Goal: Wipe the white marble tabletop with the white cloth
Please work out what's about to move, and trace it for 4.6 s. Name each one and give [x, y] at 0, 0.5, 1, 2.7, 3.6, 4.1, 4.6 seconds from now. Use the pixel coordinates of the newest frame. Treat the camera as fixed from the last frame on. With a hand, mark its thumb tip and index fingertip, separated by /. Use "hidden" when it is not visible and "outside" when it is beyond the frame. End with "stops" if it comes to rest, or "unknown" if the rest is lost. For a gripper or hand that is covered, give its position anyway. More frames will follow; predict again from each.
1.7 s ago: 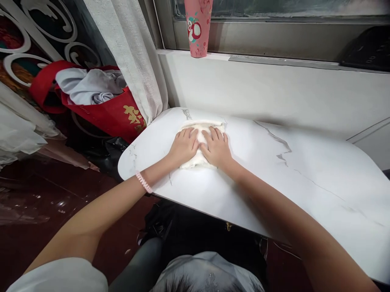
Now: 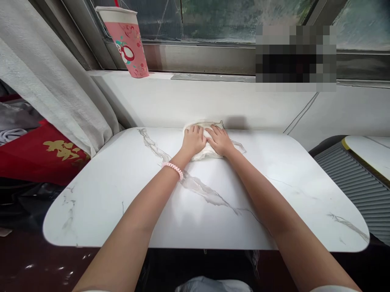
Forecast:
white cloth: [205, 140] [215, 193] [222, 217] [263, 217] [253, 144] [255, 147] [289, 208]
left hand: [203, 137]/[202, 133] [215, 185]/[214, 172] [221, 205]/[219, 187] [267, 208]/[255, 188] [256, 138]/[252, 133] [258, 143]/[253, 138] [297, 204]/[282, 183]
right hand: [208, 138]/[206, 130] [222, 192]/[219, 173] [226, 213]/[221, 188] [270, 205]/[258, 192] [255, 134]/[251, 132] [259, 140]/[254, 138] [302, 199]/[286, 184]

